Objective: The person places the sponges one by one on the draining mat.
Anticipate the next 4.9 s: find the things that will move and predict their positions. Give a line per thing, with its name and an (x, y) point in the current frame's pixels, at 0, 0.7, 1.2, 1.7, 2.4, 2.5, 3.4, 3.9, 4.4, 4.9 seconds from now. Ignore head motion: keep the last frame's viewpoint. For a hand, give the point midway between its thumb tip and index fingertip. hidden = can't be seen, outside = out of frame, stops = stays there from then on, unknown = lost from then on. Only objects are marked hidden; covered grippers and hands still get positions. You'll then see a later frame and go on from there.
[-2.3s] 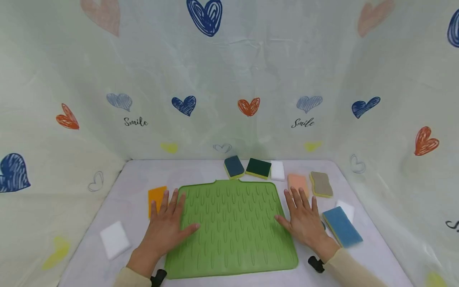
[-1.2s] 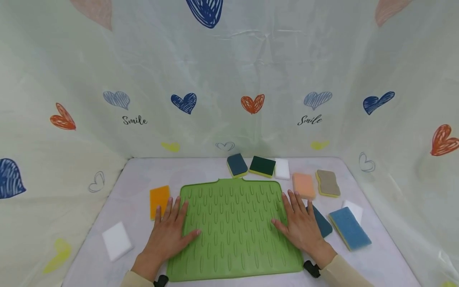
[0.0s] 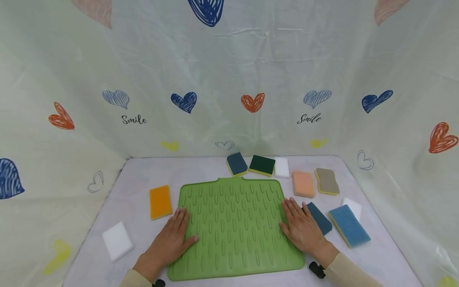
dark blue and yellow sponge: (237, 164) (237, 164) (236, 164) (239, 165) (239, 166) (239, 163) (217, 180) (198, 190) (193, 194) (193, 194)
right hand: (281, 214) (260, 155) (238, 164) (237, 164) (238, 165) (238, 164) (216, 180) (196, 191) (190, 195) (190, 195)

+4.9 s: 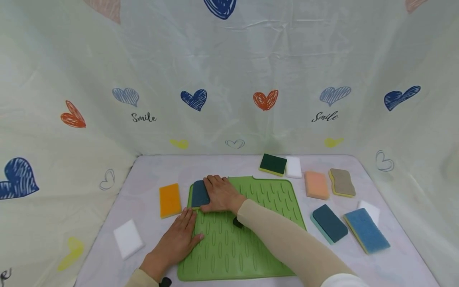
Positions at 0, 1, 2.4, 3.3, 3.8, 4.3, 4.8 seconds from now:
dark green and yellow sponge: (273, 164) (273, 164) (271, 169) (273, 165) (273, 164) (262, 168) (250, 178)
right hand: (199, 194) (231, 174) (269, 163) (273, 164) (273, 165) (263, 170) (251, 179)

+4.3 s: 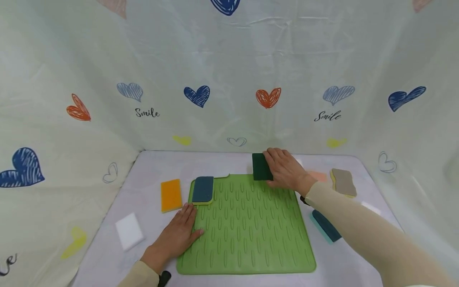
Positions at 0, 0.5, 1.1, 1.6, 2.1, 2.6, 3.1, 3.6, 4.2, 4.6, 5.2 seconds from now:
dark green and yellow sponge: (263, 167) (251, 175) (232, 185) (226, 188) stops
right hand: (264, 169) (252, 177) (232, 185) (226, 188) (225, 189) (225, 189) (247, 172) (287, 159) (298, 166) stops

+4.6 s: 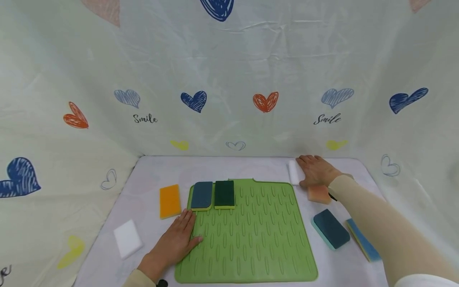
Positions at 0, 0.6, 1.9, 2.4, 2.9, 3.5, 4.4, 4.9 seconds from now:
white foam sponge: (297, 172) (296, 173) (276, 175) (261, 185) (250, 191) (246, 193) stops
right hand: (298, 171) (299, 172) (277, 176) (261, 186) (250, 192) (244, 194) stops

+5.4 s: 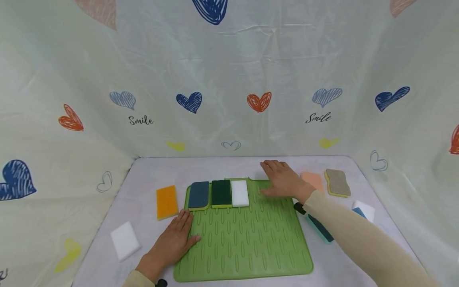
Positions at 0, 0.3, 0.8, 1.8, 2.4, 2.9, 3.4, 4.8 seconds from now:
peach sponge: (313, 183) (313, 183) (313, 185) (311, 178) (296, 175) (282, 179) (268, 187) (259, 191)
right hand: (260, 179) (288, 172) (313, 181) (311, 178) (297, 176) (283, 179) (268, 187) (259, 192)

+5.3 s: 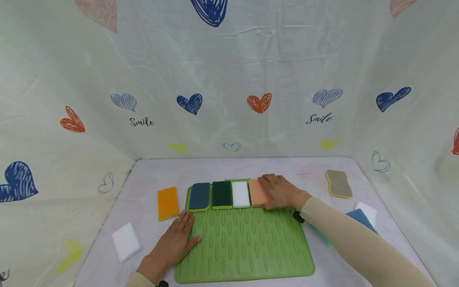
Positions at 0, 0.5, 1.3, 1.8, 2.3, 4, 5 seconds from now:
wavy beige and yellow sponge: (339, 184) (339, 184) (339, 184) (339, 184) (339, 184) (328, 173) (299, 184)
right hand: (260, 193) (259, 192) (273, 180) (311, 172) (341, 182) (325, 174) (298, 183)

